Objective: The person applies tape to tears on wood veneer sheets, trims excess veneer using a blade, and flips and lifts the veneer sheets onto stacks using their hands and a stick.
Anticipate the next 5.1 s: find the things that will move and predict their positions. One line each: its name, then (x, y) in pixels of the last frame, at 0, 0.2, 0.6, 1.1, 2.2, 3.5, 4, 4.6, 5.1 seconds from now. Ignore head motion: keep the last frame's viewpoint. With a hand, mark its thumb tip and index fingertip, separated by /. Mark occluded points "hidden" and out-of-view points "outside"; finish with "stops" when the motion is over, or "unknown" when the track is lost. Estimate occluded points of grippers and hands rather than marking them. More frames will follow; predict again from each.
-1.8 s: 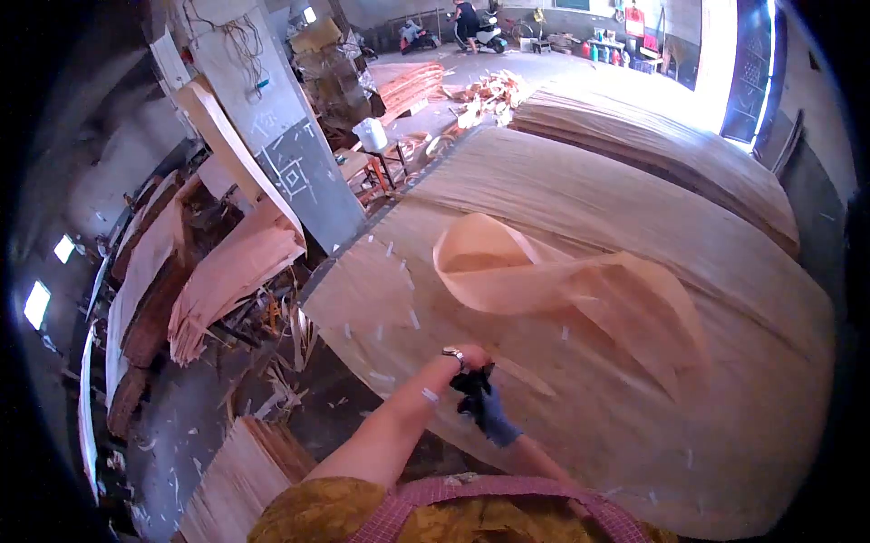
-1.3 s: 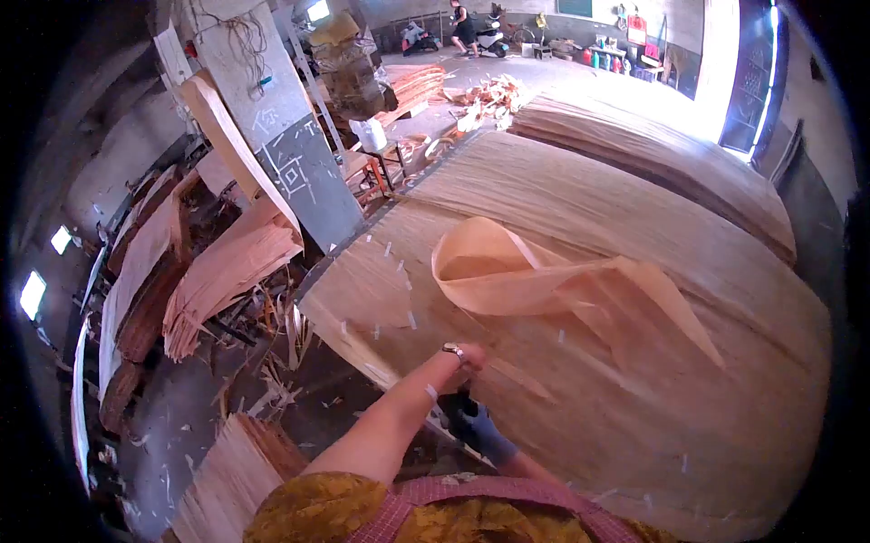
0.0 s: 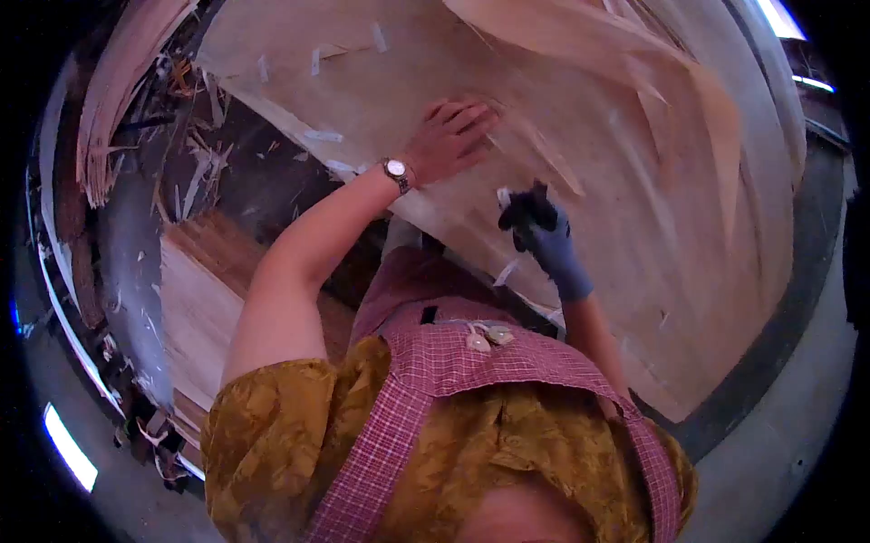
small cutting blade: (538, 193) (546, 130) (531, 99) (530, 116) (604, 206) (688, 255) (616, 174) (500, 149) (550, 158)
white tape strip: (506, 204) (510, 132) (503, 100) (511, 125) (582, 193) (589, 222) (604, 183) (473, 129) (515, 149)
left hand: (482, 152)/(495, 121) (486, 149)/(499, 118) (479, 146)/(493, 115) (485, 141)/(507, 108) (500, 134)/(520, 105) (571, 186)/(573, 187) (585, 170)/(584, 167) (461, 72)/(450, 52) (456, 133)/(465, 110)
right hand: (512, 212)/(505, 205) (521, 144)/(512, 137) (511, 114)/(505, 116) (514, 131)/(507, 138) (586, 214)/(575, 212) (648, 237)/(641, 235) (590, 193)/(577, 185) (478, 163)/(473, 165) (525, 172)/(518, 178)

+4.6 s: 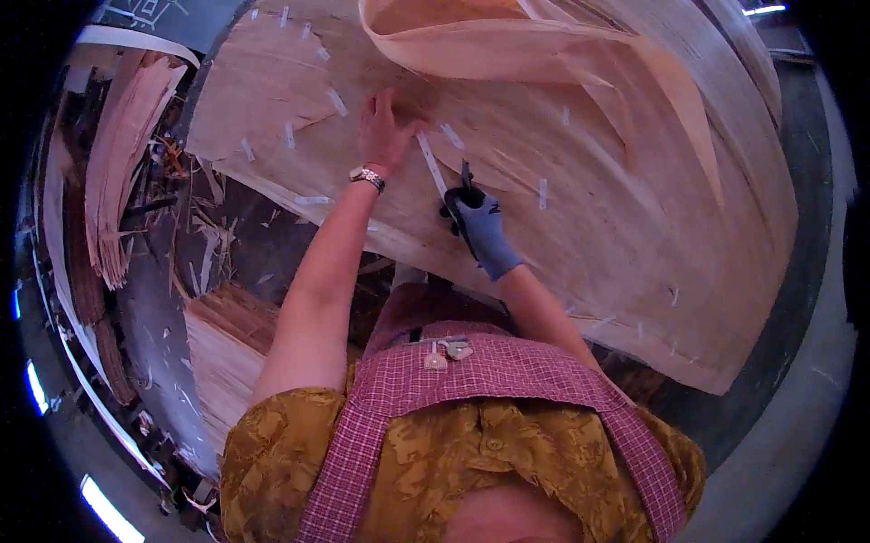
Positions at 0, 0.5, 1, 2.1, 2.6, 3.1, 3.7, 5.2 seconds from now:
wide curled veneer strip: (544, 52) (544, 52) (544, 52) (544, 52) (544, 52) (544, 52) (544, 52) (128, 261)
small cutting blade: (466, 176) (510, 173) (522, 189) (622, 260) (688, 320) (682, 286) (622, 253) (384, 98)
white tape strip: (432, 166) (472, 174) (514, 196) hidden (676, 317) (674, 291) (685, 298) hidden
left hand: (415, 116)/(401, 101) (424, 172)/(427, 149) (470, 226)/(483, 191) (516, 195)/(536, 171) (515, 198)/(538, 177) (513, 198)/(533, 174) (548, 153)/(583, 111) (128, 287)/(124, 289)
right hand: (449, 194)/(446, 197) (491, 192)/(487, 199) (515, 201)/(522, 195) (613, 265)/(619, 257) (682, 314)/(677, 312) (676, 285)/(673, 295) (621, 255)/(626, 258) (372, 99)/(384, 84)

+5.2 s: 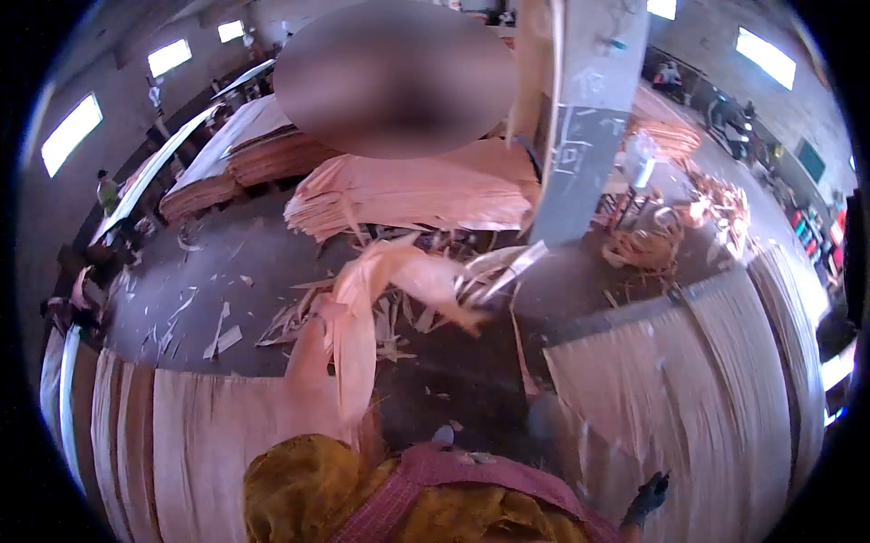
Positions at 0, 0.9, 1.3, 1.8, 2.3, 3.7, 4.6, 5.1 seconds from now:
wide curled veneer strip: (367, 292) (367, 265) hidden hidden hidden hidden hidden hidden
small cutting blade: (662, 479) (567, 225) (608, 252) (687, 305) (686, 301) (710, 266) (662, 268) (715, 240)
long ragged veneer strip: (639, 248) (639, 248) (639, 248) (639, 248) (639, 248) (639, 248) (646, 251) (703, 228)
left hand: (343, 307)/(334, 296) (369, 257)/(365, 255) (499, 212)/(495, 212) (645, 239)/(651, 238) (746, 282)/(755, 275) (661, 220)/(658, 222) (650, 255)/(649, 256) (707, 215)/(711, 218)
right hand: (658, 475)/(667, 470) (564, 220)/(562, 226) (603, 253)/(607, 255) (688, 299)/(683, 310) (688, 296)/(682, 305) (709, 263)/(708, 269) (663, 268)/(664, 270) (710, 233)/(713, 240)

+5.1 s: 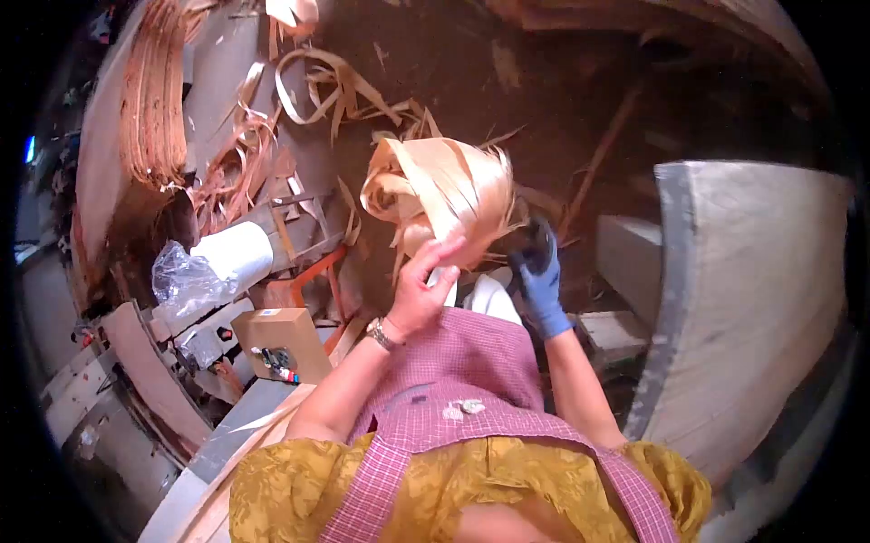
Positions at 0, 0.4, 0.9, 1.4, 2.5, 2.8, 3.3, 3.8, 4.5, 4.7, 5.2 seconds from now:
small cutting blade: (536, 233) (574, 414) (631, 457) hidden outside hidden hidden (719, 541) (647, 445) (681, 447) (716, 377)
long ragged veneer strip: (442, 190) (538, 280) (696, 304) (678, 448) (581, 415) (637, 429) outside (744, 500) (744, 349) (715, 306) (750, 298)
left hand: (455, 272)/(461, 243) (466, 203)/(497, 227) (797, 215)/(806, 157) unknown
right hand: (511, 248)/(528, 226) (571, 422)/(569, 405) (613, 467)/(658, 445) unknown

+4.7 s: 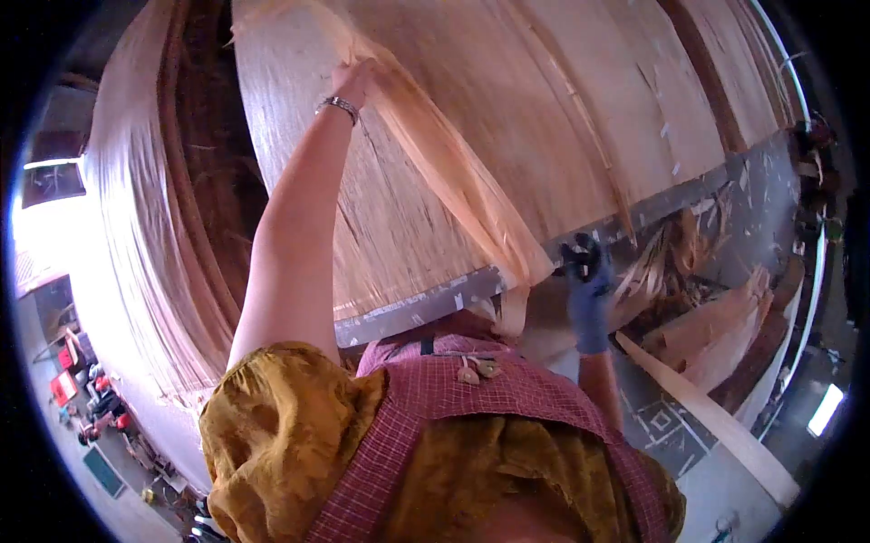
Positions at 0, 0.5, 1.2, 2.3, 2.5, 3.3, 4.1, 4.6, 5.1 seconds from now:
small cutting blade: (576, 252) (492, 204) (423, 128) (433, 151) (381, 77) (460, 204) (421, 236) (441, 197) hidden
long ragged veneer strip: (435, 149) (400, 115) (385, 104) (391, 111) (391, 120) (418, 142) (372, 178) (346, 174) (579, 357)
left hand: (376, 60)/(373, 62) (351, 58)/(343, 57) (359, 71)/(346, 47) (375, 91)/(355, 48) (375, 94)/(351, 43) (402, 129)/(395, 112) (399, 109)/(400, 80) (285, 129)/(271, 94) (584, 371)/(599, 353)
right hand: (567, 257)/(579, 239) (486, 216)/(501, 200) (423, 146)/(430, 141) (442, 168)/(435, 145) (390, 83)/(390, 72) (465, 224)/(475, 203) (425, 240)/(417, 223) (443, 210)/(438, 192) (633, 384)/(636, 375)

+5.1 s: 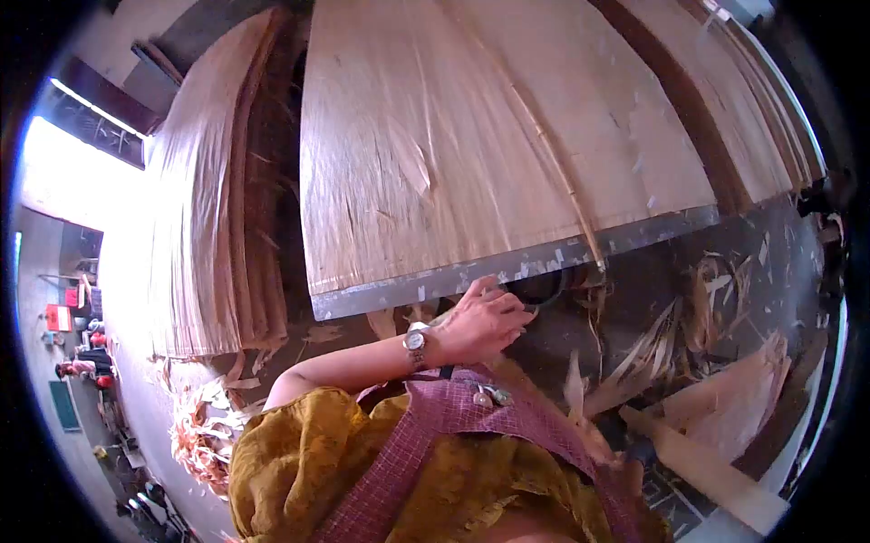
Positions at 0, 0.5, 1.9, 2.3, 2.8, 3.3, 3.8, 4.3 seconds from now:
small cutting blade: hidden hidden (817, 133) (803, 196) (723, 252) (648, 313) (576, 278) (560, 284)
long ragged veneer strip: (557, 407) (661, 342) stops
white tape strip: hidden (745, 36) (780, 33) (745, 153) (678, 249) (592, 317) (546, 288) (486, 316)
left hand: (512, 337)/(529, 320) (669, 151)/(666, 137) unknown
right hand: (617, 440)/(621, 432) (673, 391)/(672, 389) (816, 142)/(813, 138) (801, 206)/(803, 188) (723, 269)/(722, 238) (648, 317)/(642, 310) (577, 283)/(576, 287) (558, 291)/(558, 293)

